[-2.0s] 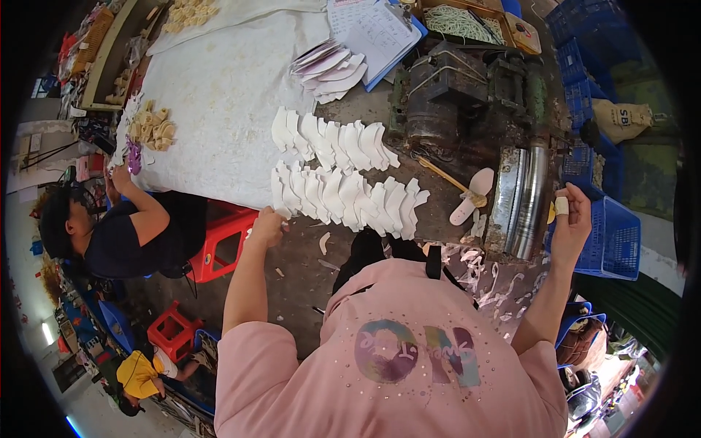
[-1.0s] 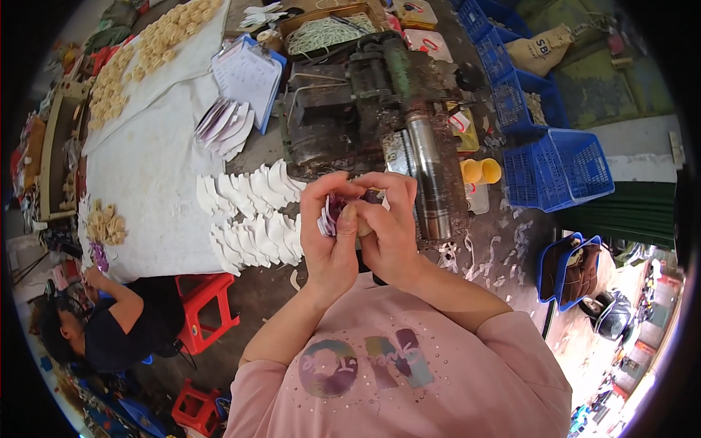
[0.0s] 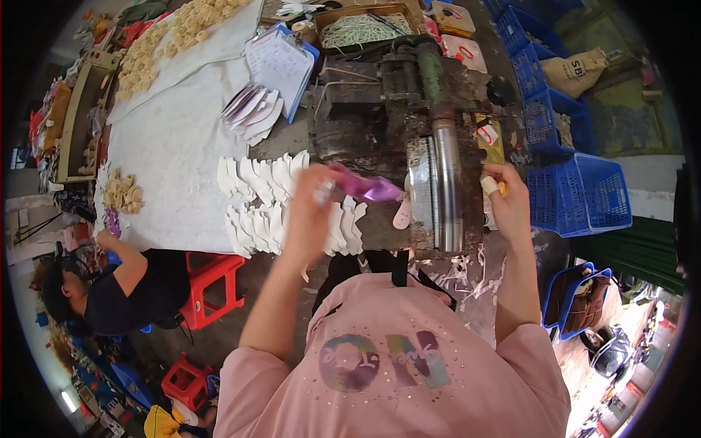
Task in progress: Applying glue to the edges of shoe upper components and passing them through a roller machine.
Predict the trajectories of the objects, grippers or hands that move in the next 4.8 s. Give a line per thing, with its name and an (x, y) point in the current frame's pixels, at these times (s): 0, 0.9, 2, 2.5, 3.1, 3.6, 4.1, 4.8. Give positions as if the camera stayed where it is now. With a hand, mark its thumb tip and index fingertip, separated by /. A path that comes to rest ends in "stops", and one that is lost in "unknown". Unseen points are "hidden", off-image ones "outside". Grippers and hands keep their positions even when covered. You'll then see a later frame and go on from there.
stack of purple and white shoe upper pieces: (324, 194) (343, 192) (370, 188) (410, 216) (328, 196) (278, 185) (374, 207) (397, 221)
purple and white shoe upper piece: (367, 187) (304, 173) stops
purple and white shoe upper piece: hidden hidden (471, 185) (442, 197) (277, 171) (287, 173) stops
left hand: (330, 200)/(339, 178) (344, 189)/(352, 173) (370, 180)/(359, 161) (406, 224)/(417, 195) (280, 200)/(290, 187) (282, 188)/(292, 179) (398, 199)/(404, 178) (398, 216)/(408, 193)
right hand: (485, 181)/(485, 169) (423, 204)/(424, 185) (472, 191)/(479, 188) (474, 177)/(470, 169) (488, 185)/(488, 170) (488, 180)/(490, 165) (386, 216)/(391, 201) (487, 199)/(478, 190)

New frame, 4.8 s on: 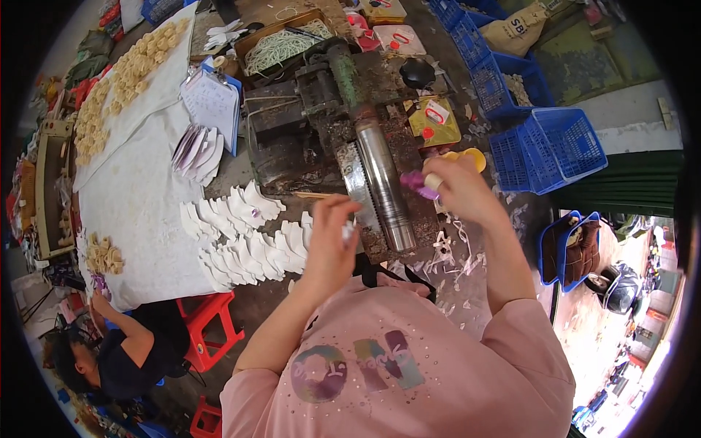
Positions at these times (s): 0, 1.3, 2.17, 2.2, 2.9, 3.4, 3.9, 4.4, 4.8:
stack of purple and white shoe upper pieces: (347, 231) hidden (237, 224) (235, 230) (242, 225) (306, 228) (330, 216) (256, 222) (218, 226)
purple and white shoe upper piece: (418, 184) (222, 212) (218, 206) (218, 206) hidden hidden hidden hidden hidden
purple and white shoe upper piece: hidden hidden hidden hidden hidden (419, 169) (358, 209) (208, 212) (201, 210)
left hand: (348, 226)/(351, 202) (236, 237)/(243, 221) (240, 218)/(244, 209) (239, 218)/(245, 211) (231, 211)/(249, 196) (309, 208)/(313, 202) (342, 208)/(334, 204) (222, 230)/(221, 223) (223, 233)/(222, 217)
right hand: (439, 185)/(428, 178) (272, 226)/(265, 222) (278, 227)/(272, 219) (276, 227)/(270, 218) (271, 237)/(260, 217) (433, 167)/(431, 162) (420, 167)/(417, 150) (435, 163)/(431, 147) (430, 167)/(426, 143)

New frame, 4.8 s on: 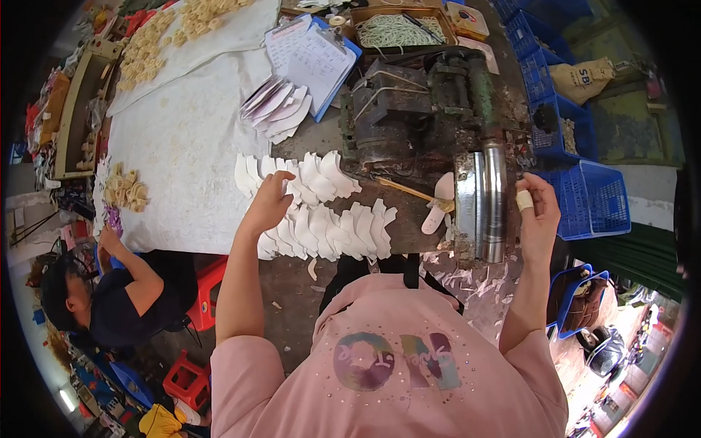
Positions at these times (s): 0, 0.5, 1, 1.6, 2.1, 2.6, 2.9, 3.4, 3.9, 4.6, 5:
stack of purple and white shoe upper pieces: (284, 188) (405, 215) (428, 215) (456, 226) (346, 214) (277, 206) (330, 207) (410, 214) (435, 208) (428, 196) (443, 217)
purple and white shoe upper piece: hidden hidden (445, 220) (463, 201) (263, 156) (264, 174) (264, 174) hidden hidden hidden hidden
purple and white shoe upper piece: hidden hidden hidden hidden hidden hidden hidden hidden hidden (474, 210) (507, 209)
left hand: (288, 197)/(290, 180) (421, 215)/(430, 187) (440, 205)/(430, 175) (451, 236)/(471, 215) (248, 177)/(258, 155) (268, 211)/(281, 203) (329, 188)/(342, 173) (421, 208)/(422, 185) (448, 201)/(450, 181) (443, 183)/(432, 175) (453, 215)/(450, 209)
right hand: (523, 195)/(526, 174) (413, 223)/(417, 203) (458, 226)/(464, 224) (499, 198)/(496, 191) (517, 185)/(516, 174) (522, 183)/(522, 171) (445, 214)/(446, 196) (417, 224)/(422, 205) (433, 220)/(439, 196) (470, 223)/(479, 222) (511, 204)/(507, 199)

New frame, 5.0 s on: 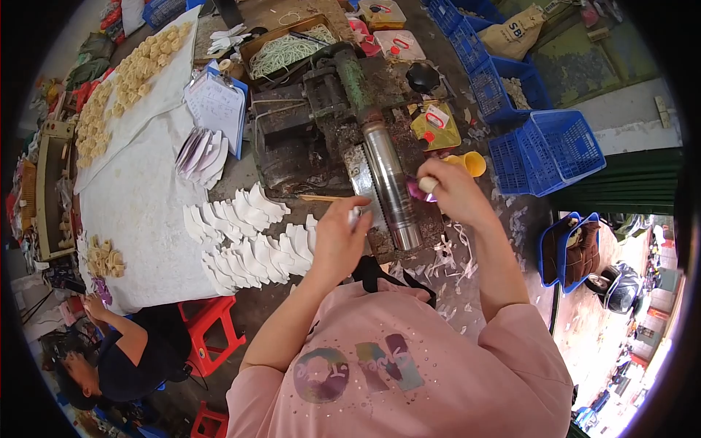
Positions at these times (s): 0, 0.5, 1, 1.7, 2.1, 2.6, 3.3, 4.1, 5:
stack of purple and white shoe upper pieces: (355, 217) (245, 213) (248, 220) (257, 235) (295, 227) (351, 216) (168, 222) (220, 230) (345, 227)
purple and white shoe upper piece: (418, 189) (272, 199) (191, 220) (187, 226) (187, 226) hidden hidden hidden hidden
purple and white shoe upper piece: hidden hidden hidden hidden hidden (424, 181) (177, 207) (193, 224) (193, 224)
left hand: (365, 212)/(362, 207) (257, 205)/(251, 202) (211, 241)/(208, 236) (249, 226)/(283, 198) (300, 214)/(307, 206) (361, 209)/(356, 201) (172, 218)/(167, 219) (215, 209)/(224, 205) (355, 223)/(354, 208)
right hand: (432, 182)/(425, 177) (444, 165)/(445, 148) (447, 159)/(448, 144) (289, 242)/(280, 223) (317, 240)/(317, 227) (434, 178)/(432, 173) (446, 161)/(445, 152) (359, 193)/(350, 179) (438, 185)/(431, 181)

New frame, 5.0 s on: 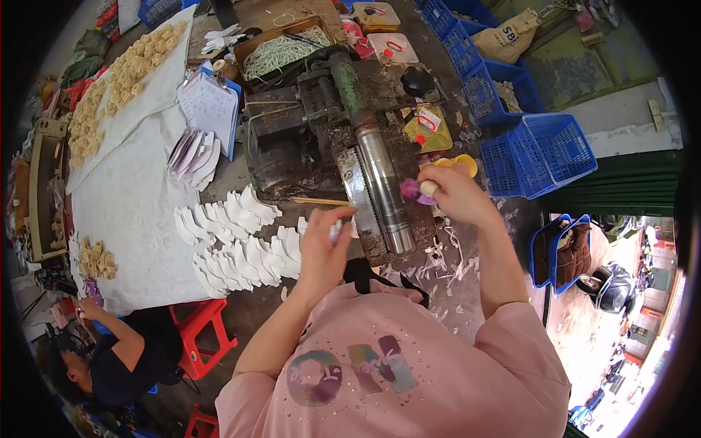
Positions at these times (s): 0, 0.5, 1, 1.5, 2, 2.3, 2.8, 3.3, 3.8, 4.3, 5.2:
stack of purple and white shoe upper pieces: (337, 230) (269, 228) (284, 289) (288, 258) (317, 233) (309, 219) (348, 210) (248, 245) (264, 291) (301, 261) (336, 229)
purple and white shoe upper piece: (415, 189) (318, 209) (305, 241) (300, 245) (300, 245) (300, 245) (300, 245) (300, 245) (300, 245) hidden hidden
purple and white shoe upper piece: hidden hidden hidden hidden hidden (353, 210) (403, 189) (276, 212) (289, 246) hidden hidden
left hand: (347, 226)/(346, 211) (285, 216)/(280, 214) (316, 266)/(311, 261) (276, 235)/(291, 229) (312, 237)/(325, 198) (323, 196)/(311, 195) (358, 206)/(351, 196) (260, 233)/(256, 232) (295, 281)/(295, 271) (292, 242)/(309, 228) (338, 239)/(333, 208)
right hand: (429, 188)/(422, 183) (423, 182)/(420, 167) (425, 171)/(421, 157) (387, 214)/(382, 203) (334, 245)/(330, 229) (374, 224)/(376, 213) (423, 176)/(416, 170) (430, 172)/(427, 157) (426, 171)/(425, 156) (342, 255)/(333, 239) (365, 242)/(365, 239)

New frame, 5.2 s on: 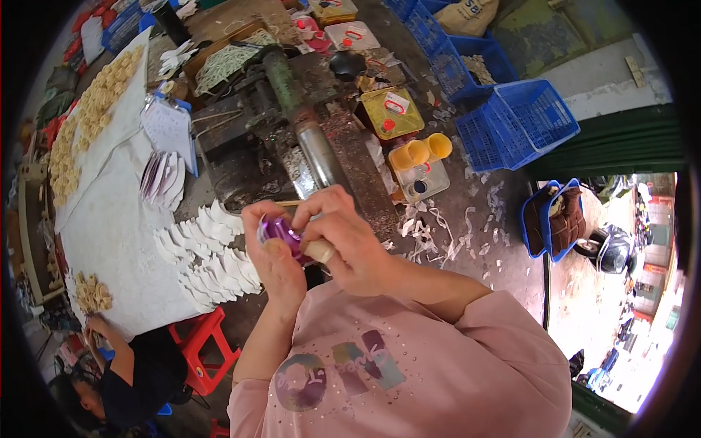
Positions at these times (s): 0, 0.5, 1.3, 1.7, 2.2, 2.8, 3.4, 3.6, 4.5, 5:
stack of purple and white shoe upper pieces: (277, 233) (305, 217) (241, 304) (248, 295) (257, 283) (269, 266) (275, 270) (274, 270) (230, 280) (238, 254)
purple and white shoe upper piece: hidden hidden (274, 247) (281, 240) (283, 242) (285, 247) (267, 230) (282, 239) (260, 247) hidden
purple and white shoe upper piece: (294, 238) (365, 195) (253, 262) (255, 255) (255, 251) hidden hidden hidden hidden hidden
left hand: (270, 246)/(279, 211) (313, 211)/(306, 196) (268, 290)/(265, 284) (276, 278)/(276, 263) (270, 275)/(273, 259) (269, 271)/(269, 261) (276, 275)/(275, 264) (275, 274)/(274, 264) (223, 261)/(233, 246) (229, 249)/(242, 220)
right hand: (314, 243)/(309, 240) (372, 183)/(364, 180) (298, 275)/(285, 274) (291, 275)/(285, 275) (302, 279)/(300, 278) (303, 263)/(297, 258) (281, 245)/(272, 229) (288, 256)/(284, 238) (273, 270)/(270, 260) (259, 258)/(243, 240)

